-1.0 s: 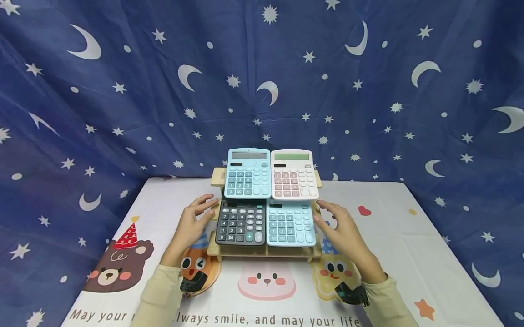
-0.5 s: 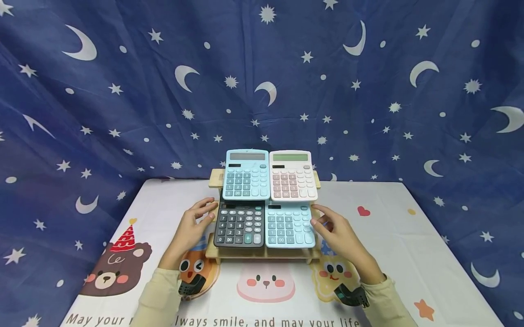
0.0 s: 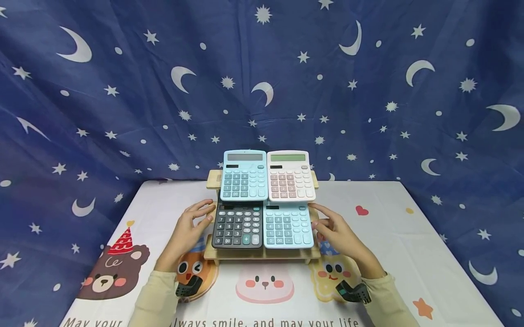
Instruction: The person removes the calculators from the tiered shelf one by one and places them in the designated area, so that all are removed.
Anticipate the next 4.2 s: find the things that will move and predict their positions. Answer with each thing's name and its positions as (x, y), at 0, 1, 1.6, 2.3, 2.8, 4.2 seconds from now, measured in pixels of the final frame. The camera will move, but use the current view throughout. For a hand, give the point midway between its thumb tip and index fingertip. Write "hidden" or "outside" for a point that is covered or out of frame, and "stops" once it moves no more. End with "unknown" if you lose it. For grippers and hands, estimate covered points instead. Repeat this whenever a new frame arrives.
light blue calculator: (287, 223) (288, 223) (287, 225) (293, 226) (301, 225) (339, 218)
right hand: (309, 214) (307, 215) (306, 215) (311, 216) (320, 217) (356, 213)

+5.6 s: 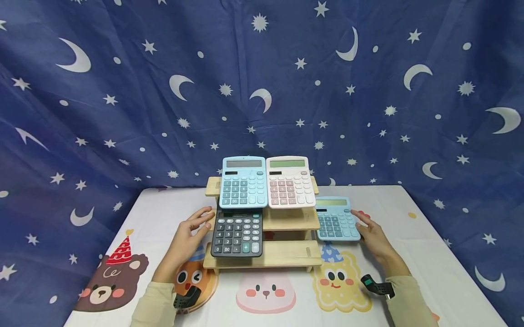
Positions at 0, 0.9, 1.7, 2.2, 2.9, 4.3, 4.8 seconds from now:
right hand: (353, 215) (353, 217) (356, 211) (350, 208) (326, 212) (260, 227) (260, 227)

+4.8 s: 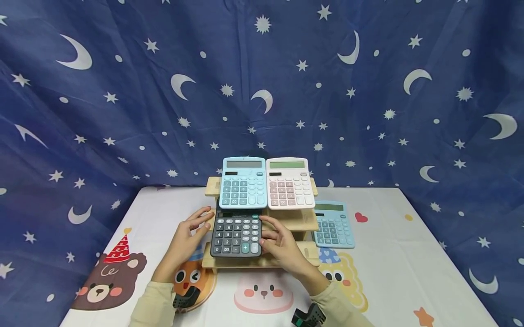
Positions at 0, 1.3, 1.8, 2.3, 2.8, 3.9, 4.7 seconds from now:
black calculator: (237, 231) (247, 237) (253, 242) (260, 246) (266, 248) (311, 214) (344, 201)
right hand: (259, 228) (269, 234) (275, 239) (283, 243) (290, 243) (335, 218) (368, 206)

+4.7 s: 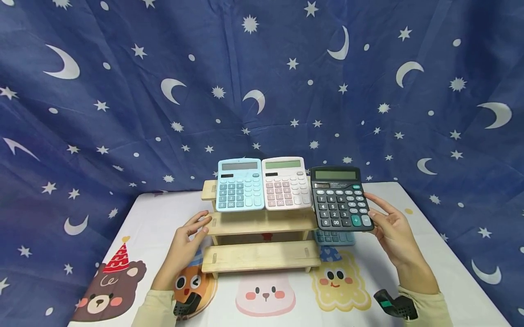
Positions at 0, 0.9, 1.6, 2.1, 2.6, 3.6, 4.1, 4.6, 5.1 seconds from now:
black calculator: (341, 198) (362, 195) (368, 205) (373, 210) (373, 215) (371, 219) stops
right hand: (365, 202) (385, 199) (388, 205) (395, 213) (395, 217) (390, 220) stops

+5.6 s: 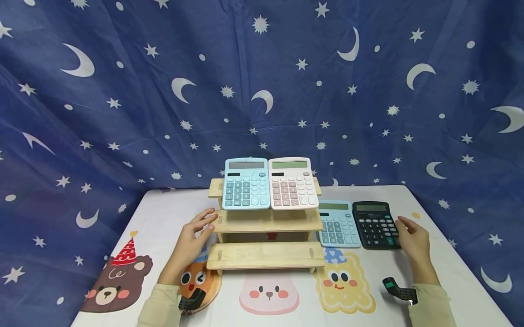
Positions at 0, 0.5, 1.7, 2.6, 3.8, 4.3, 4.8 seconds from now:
right hand: (400, 218) (392, 211) (362, 207) (336, 207) (312, 195) (313, 195) (318, 199)

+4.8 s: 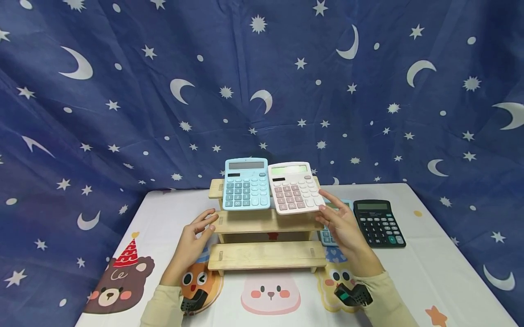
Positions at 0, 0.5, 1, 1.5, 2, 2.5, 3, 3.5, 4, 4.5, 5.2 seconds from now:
pale pink calculator: (296, 187) (304, 190) (320, 194) (330, 199) (337, 207) (343, 216) (348, 224) (356, 231) (361, 245) (357, 257) (354, 262)
right hand: (318, 198) (329, 202) (345, 207) (356, 212) (364, 221) (370, 230) (376, 239) (385, 245) (389, 261) (384, 272) (378, 276)

